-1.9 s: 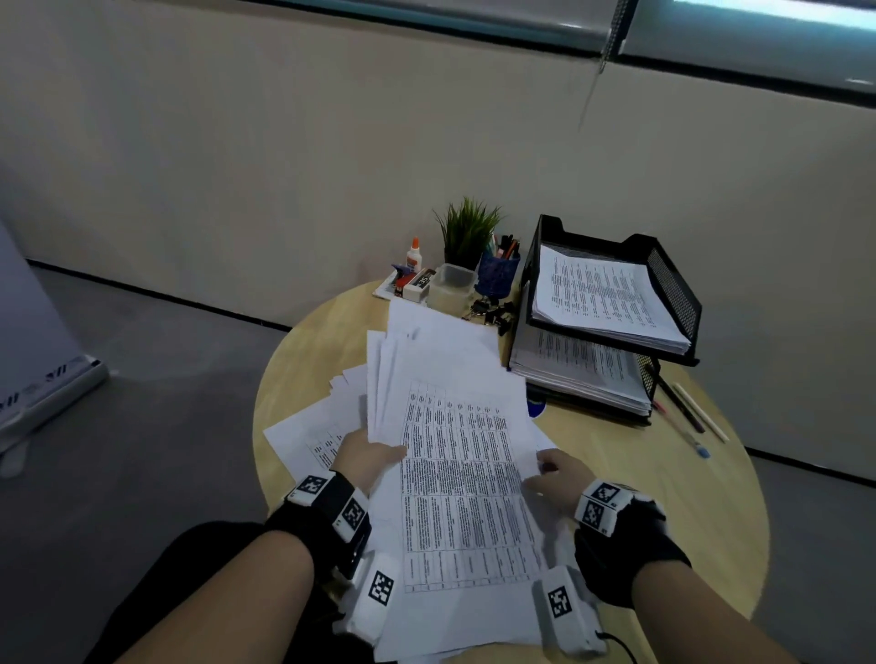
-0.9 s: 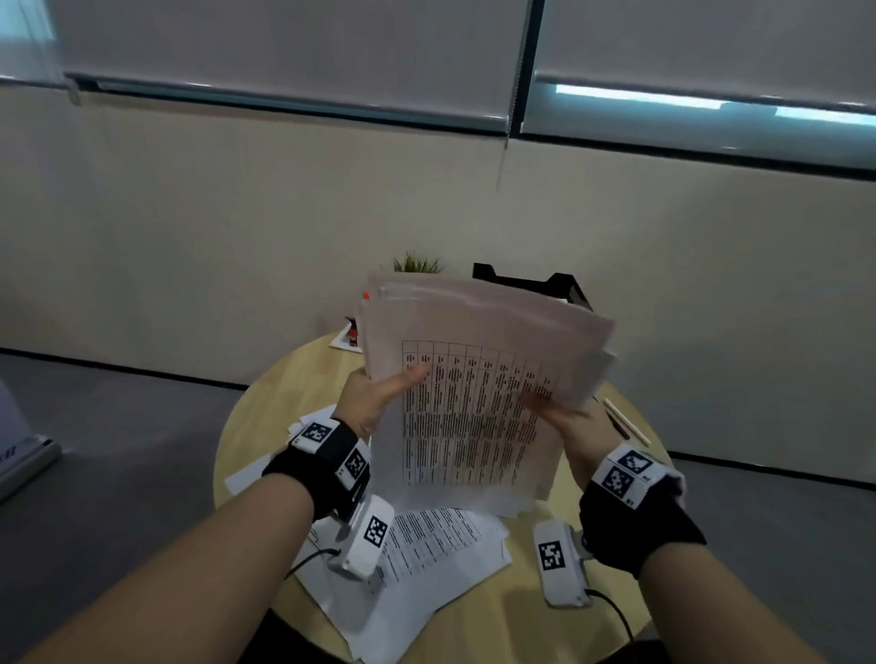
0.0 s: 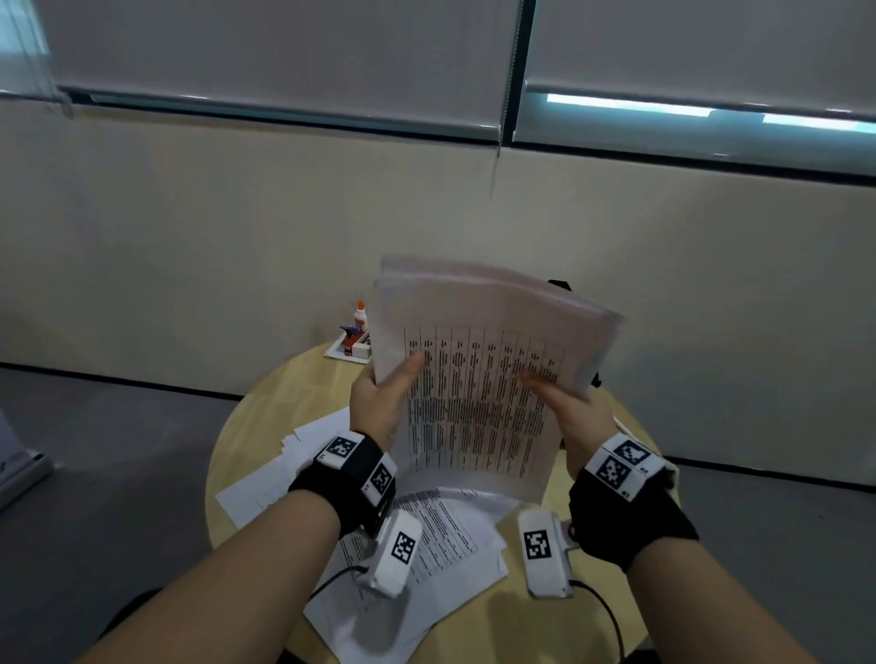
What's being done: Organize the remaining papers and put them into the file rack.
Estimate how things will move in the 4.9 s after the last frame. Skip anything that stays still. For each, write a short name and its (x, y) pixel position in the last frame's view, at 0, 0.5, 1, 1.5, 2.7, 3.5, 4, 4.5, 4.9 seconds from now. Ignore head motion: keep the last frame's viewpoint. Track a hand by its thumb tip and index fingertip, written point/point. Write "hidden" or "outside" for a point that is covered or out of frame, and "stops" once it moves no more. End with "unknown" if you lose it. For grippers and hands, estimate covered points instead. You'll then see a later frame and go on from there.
stack of printed papers: (479, 383) (480, 409) (489, 403) (500, 420) (528, 410) (453, 505) (412, 515) (425, 479) (438, 462)
loose printed sheets: (383, 527) (383, 527) (383, 527) (383, 527) (383, 527) (307, 492) (280, 472) (291, 486) (309, 461)
left hand: (419, 352)/(408, 347) (438, 373)/(425, 363) (440, 368)/(432, 368) (423, 286)/(414, 339) (464, 477)/(458, 484) (338, 509)/(295, 509) (341, 511)/(314, 508) (311, 485)/(292, 505) (337, 485)/(337, 494)
right hand: (512, 372)/(525, 360) (574, 344)/(559, 295) (519, 391)/(527, 376) (530, 412)/(539, 399) (546, 471)/(551, 467) (501, 524)/(510, 516) (468, 519)/(471, 502) (481, 478)/(474, 455) (494, 465)/(487, 445)

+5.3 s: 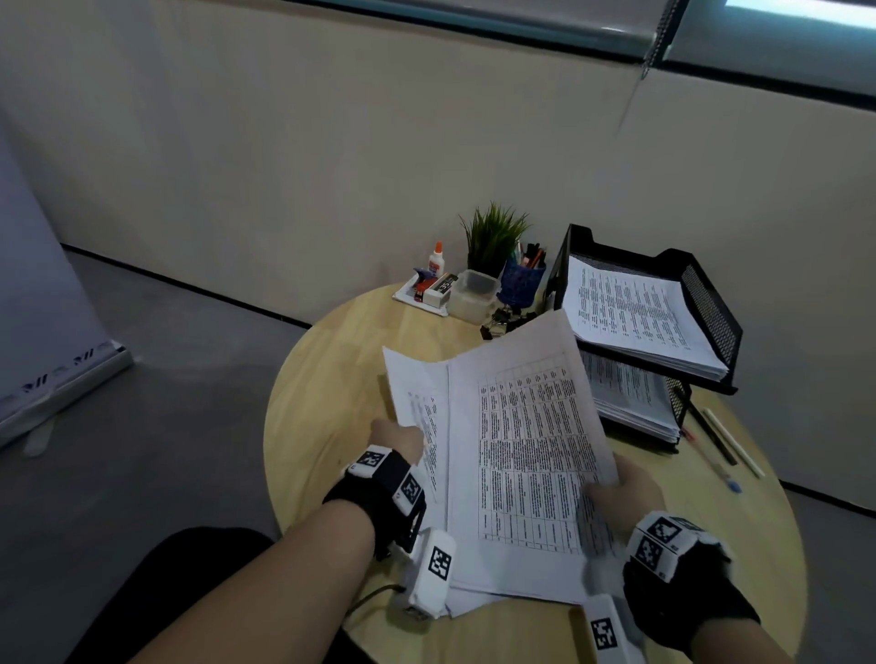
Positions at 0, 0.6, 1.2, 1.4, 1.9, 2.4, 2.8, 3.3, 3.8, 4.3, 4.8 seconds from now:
stack of printed papers: (527, 463) (530, 509) (483, 514) (499, 496) (620, 409) (631, 418) (627, 442) (614, 438) (607, 424) (594, 531) (611, 497)
loose printed sheets: (427, 445) (420, 492) (401, 442) (409, 419) hidden hidden hidden hidden hidden hidden hidden
left hand: (415, 437)/(406, 441) (409, 463)/(406, 461) (443, 480)/(389, 465) (458, 490)/(435, 457) (525, 342)/(510, 344) (482, 329)/(527, 355) (540, 352)/(536, 360) (547, 434)/(527, 413) (537, 475)/(524, 455) (542, 533)/(530, 504) (517, 553)/(540, 514)
right hand: (592, 485)/(588, 460) (589, 533)/(610, 496) (546, 528)/(565, 497) (560, 513)/(576, 486) (683, 443)/(676, 416) (689, 433)/(673, 419) (690, 432)/(688, 414) (644, 479)/(652, 451) (624, 494)/(630, 482) (623, 579)/(628, 558) (634, 522)/(640, 518)

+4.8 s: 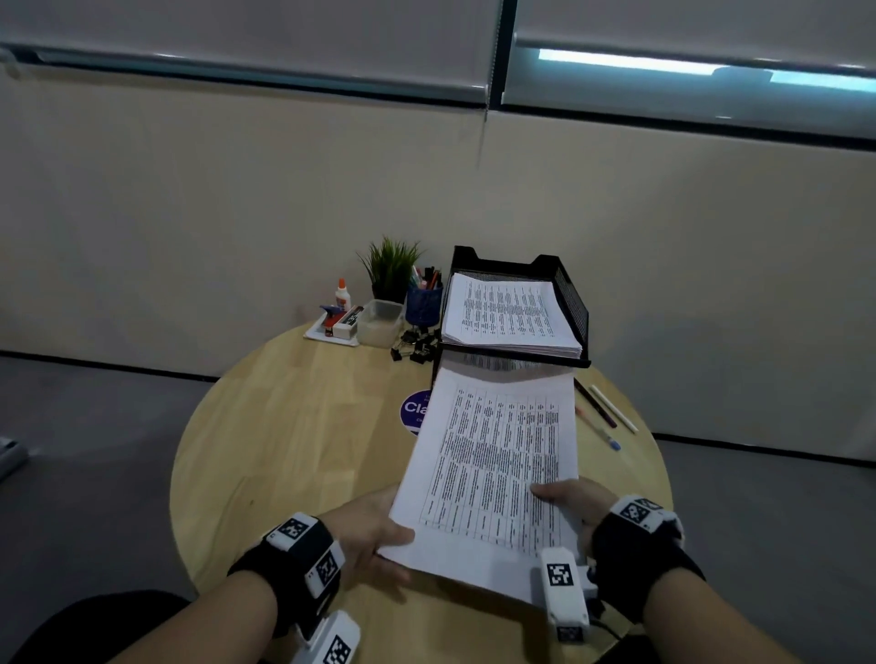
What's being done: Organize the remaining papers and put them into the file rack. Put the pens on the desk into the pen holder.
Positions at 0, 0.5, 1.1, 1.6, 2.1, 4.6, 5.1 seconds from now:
stack of printed papers: (493, 472) (496, 399) (503, 383) stops
left hand: (418, 541)/(437, 502) (443, 440)/(453, 412) (455, 382)/(452, 371) (461, 386)/(451, 377) (473, 427)/(476, 430) unknown
right hand: (522, 491)/(536, 489) (556, 459)/(537, 433) (546, 400)/(544, 390) (538, 401)/(551, 404) (556, 435)/(565, 440) unknown

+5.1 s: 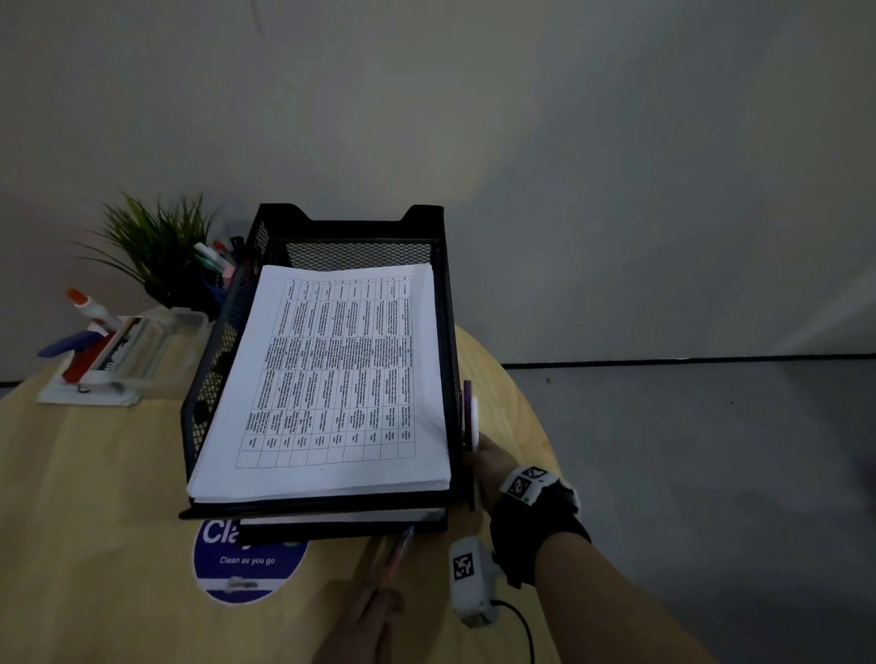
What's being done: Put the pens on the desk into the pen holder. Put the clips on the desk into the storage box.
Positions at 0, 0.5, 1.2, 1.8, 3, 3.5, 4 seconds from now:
pink pen with blue cap: hidden (391, 564) (144, 329) (97, 210) hidden hidden hidden
purple and white pens: hidden (491, 521) (395, 294) (290, 248) (224, 190) (224, 214) (226, 254)

